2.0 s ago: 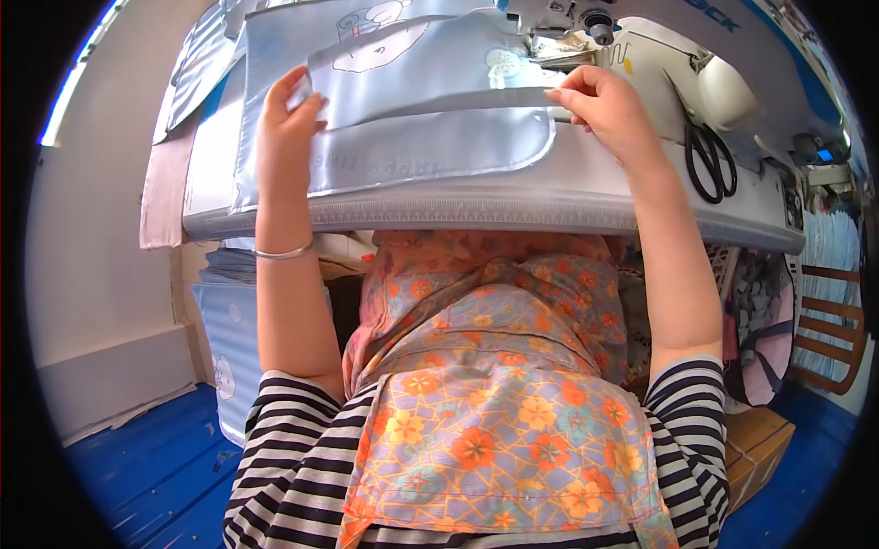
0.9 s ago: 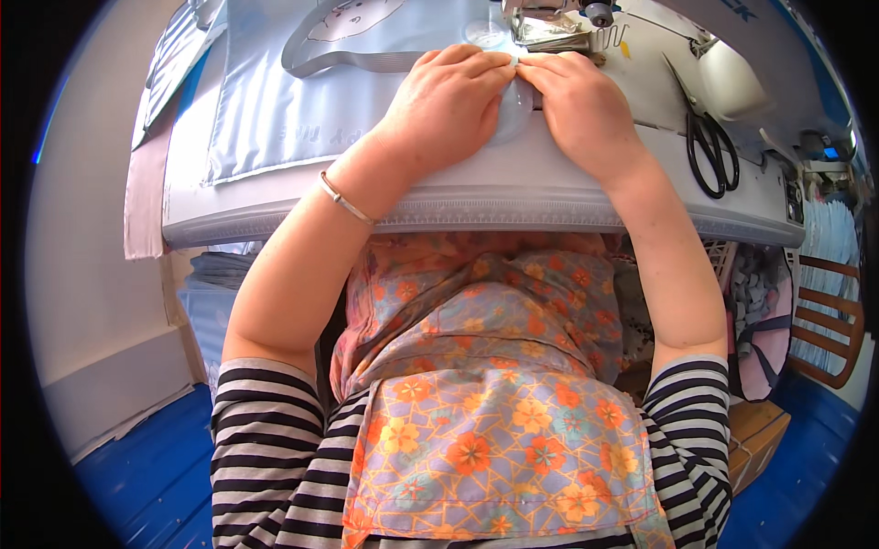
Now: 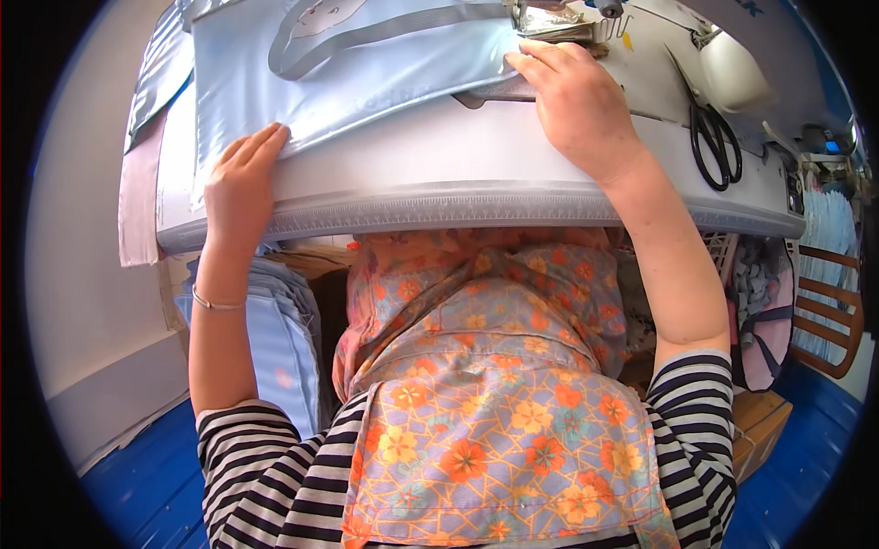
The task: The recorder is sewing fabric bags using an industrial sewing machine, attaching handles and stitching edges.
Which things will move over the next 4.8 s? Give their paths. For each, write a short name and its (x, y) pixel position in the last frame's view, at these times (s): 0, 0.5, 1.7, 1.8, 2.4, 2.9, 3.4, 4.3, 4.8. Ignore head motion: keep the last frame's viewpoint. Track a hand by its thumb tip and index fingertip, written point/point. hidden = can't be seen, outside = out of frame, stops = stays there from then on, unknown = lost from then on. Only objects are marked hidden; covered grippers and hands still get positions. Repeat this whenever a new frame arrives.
light blue bear-print bag panel: (350, 66) (340, 124) (361, 119) (363, 110) (329, 130) (342, 107) (366, 52) (244, 9) (244, 9)
light blue puppy-print bag panel: (275, 350) (275, 350) (275, 350) (275, 350) (275, 350) (262, 371) (322, 270) (385, 220) (380, 190)
left hand: (261, 157)/(280, 129) (360, 276)/(377, 242) (469, 251)/(492, 227) (479, 236)/(497, 217) (315, 284)/(317, 260) (272, 315)/(268, 311) (455, 142)/(447, 138) (503, 81)/(506, 58) (454, 226)/(463, 174)
right hand: (545, 84)/(516, 57) (548, 89)/(514, 56) (546, 179)/(525, 160) (547, 199)/(522, 178) (568, 139)/(537, 121) (543, 118)/(525, 105) (525, 130)/(506, 95) (535, 179)/(507, 157) (545, 199)/(521, 178)

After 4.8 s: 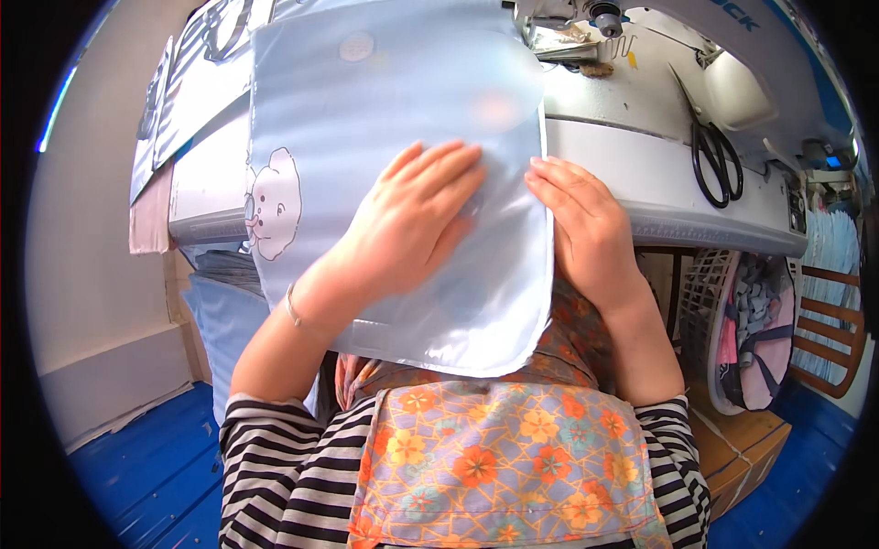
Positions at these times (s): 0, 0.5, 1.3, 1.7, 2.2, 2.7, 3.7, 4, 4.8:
light blue puppy-print bag panel: (398, 178) (395, 122) (390, 54) (347, 99) (394, 135) (402, 135) (385, 141) stops
gray webbing handle strap: hidden hidden hidden hidden hidden hidden (584, 186) (529, 109) (423, 60)
left hand: (466, 224)/(477, 173) (363, 239)/(392, 184) (350, 109)/(379, 77) (410, 198)/(426, 169) (474, 174)/(486, 141) (456, 159)/(478, 125) (281, 116)/(298, 109) (180, 121)/(195, 117) (397, 70)/(408, 39)
right hand: (555, 201)/(533, 179) (560, 204)/(532, 177) (530, 111)/(518, 84) (526, 105)/(515, 71) (602, 156)/(600, 135) (738, 297)/(742, 294) (682, 273)/(676, 260) (674, 180)/(647, 169) (532, 64)/(535, 74)

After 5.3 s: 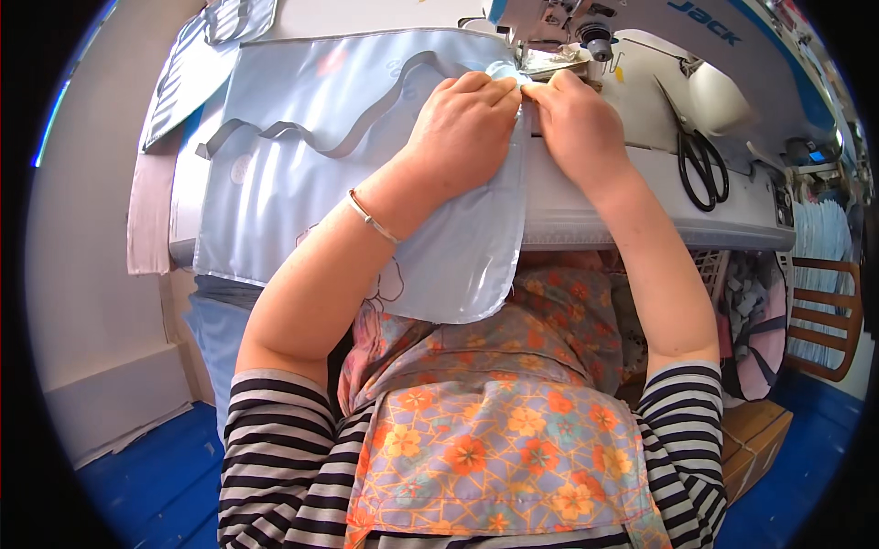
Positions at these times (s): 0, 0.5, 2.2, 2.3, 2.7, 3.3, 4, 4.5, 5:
light blue puppy-print bag panel: (364, 172) (369, 154) (382, 99) (382, 99) (370, 104) (374, 100) (372, 82) (354, 118) (380, 163)
gray webbing handle strap: (336, 148) (336, 138) (311, 104) (329, 119) (312, 90) (311, 80) (315, 52) stops
left hand: (507, 116)/(517, 96) (498, 99)/(505, 77) (305, 119)/(309, 91) (325, 112)/(319, 77) (501, 132)/(515, 107) (496, 118)/(515, 92) (268, 163)/(290, 129) (303, 241)/(318, 208) (428, 316)/(455, 289)
right hand: (538, 99)/(532, 88) (539, 118)/(520, 100) (552, 116)/(547, 118) (546, 113)/(544, 115) (527, 93)/(534, 99) (552, 117)/(528, 96) (540, 116)/(519, 92) (541, 121)/(510, 95) (543, 127)/(513, 97)

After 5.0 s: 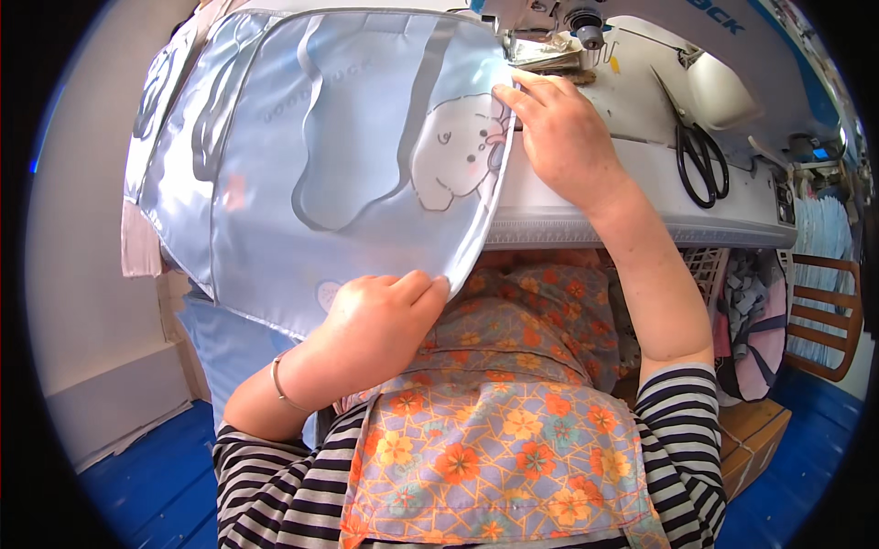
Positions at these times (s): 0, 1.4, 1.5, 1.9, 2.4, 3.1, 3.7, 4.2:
light blue puppy-print bag panel: (357, 165) (317, 167) (319, 166) (323, 126) (347, 76) stops
light blue bear-print bag panel: (240, 343) (240, 343) (240, 343) (240, 371) (285, 283) (348, 219) (364, 211) (385, 190)
left hand: (415, 317)/(441, 290) (306, 309)/(314, 288) (260, 324)/(266, 300) (301, 347)/(303, 340) (396, 175)/(404, 170) (493, 103)/(496, 81) (490, 111)/(485, 80) (426, 318)/(434, 250)
right hand: (533, 120)/(501, 89) (552, 167)/(532, 157) (553, 152)/(529, 139) (538, 121)/(521, 106) (509, 172)/(494, 128) (491, 218)/(463, 204) (523, 195)/(496, 176) (540, 190)/(516, 174)

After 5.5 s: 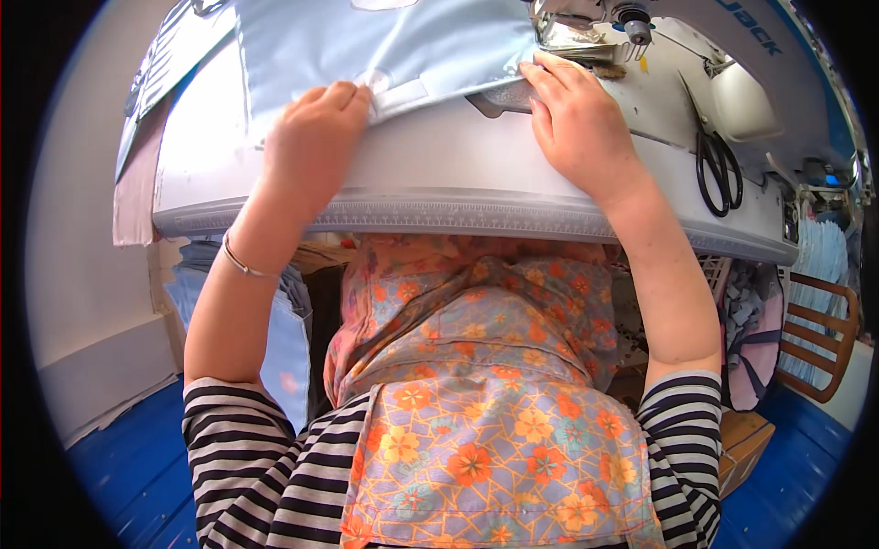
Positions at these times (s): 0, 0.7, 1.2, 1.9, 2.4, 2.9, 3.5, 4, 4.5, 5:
light blue bear-print bag panel: (378, 55) (399, 130) (408, 135) (408, 149) (408, 149) (341, 149) (346, 140) (366, 109) (362, 88) (356, 64)
gray webbing handle strap: hidden hidden hidden (735, 274) (502, 98) (383, 116) (377, 115) (461, 123) (415, 98) (488, 148)
left hand: (346, 121)/(365, 93) (474, 177)/(488, 123) (469, 162)/(488, 111) (695, 282)/(711, 259) (481, 76)/(473, 90) (512, 87)/(528, 64) (529, 89)/(534, 74) (455, 80)/(447, 35) (391, 49)/(394, 30) (487, 164)/(512, 117)
right hand: (540, 101)/(526, 66) (661, 177)/(666, 156) (731, 283)/(732, 281) (755, 311)/(774, 288) (704, 217)/(703, 206) (543, 61)/(548, 61) (557, 78)/(544, 63) (559, 99)/(542, 83) (561, 114)/(541, 94) (486, 240)/(477, 182)

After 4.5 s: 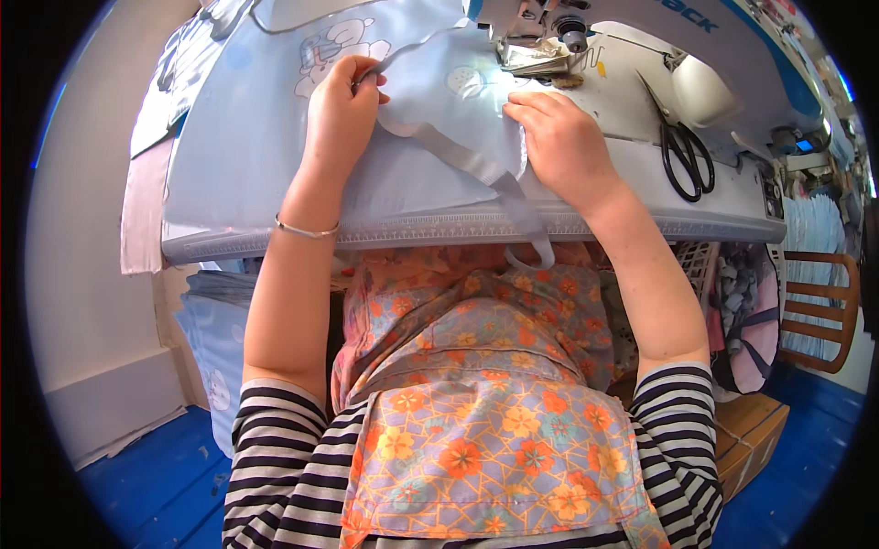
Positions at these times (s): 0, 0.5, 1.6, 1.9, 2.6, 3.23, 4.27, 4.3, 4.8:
light blue bear-print bag panel: (350, 117) (342, 96) (331, 102) (338, 97) (357, 76) (351, 84) (373, 155) (372, 152) (378, 136)
gray webbing handle strap: (398, 124) (459, 160) (295, 96) (293, 93) (410, 188) stops
left hand: (374, 81)/(376, 64) (455, 171)/(473, 129) (487, 133)/(503, 114) (488, 133)/(505, 108) (396, 134)/(417, 87) (271, 173)/(285, 146) (466, 285)/(483, 264) (469, 281)/(486, 259) (462, 278)/(496, 219)
right hand: (530, 126)/(509, 109) (465, 243)/(454, 191) (514, 92)/(523, 95) (531, 113)/(516, 99) (530, 110)/(508, 91) (535, 109)/(512, 89) (531, 159)/(511, 132) (532, 174)/(512, 146) (532, 202)/(516, 193)

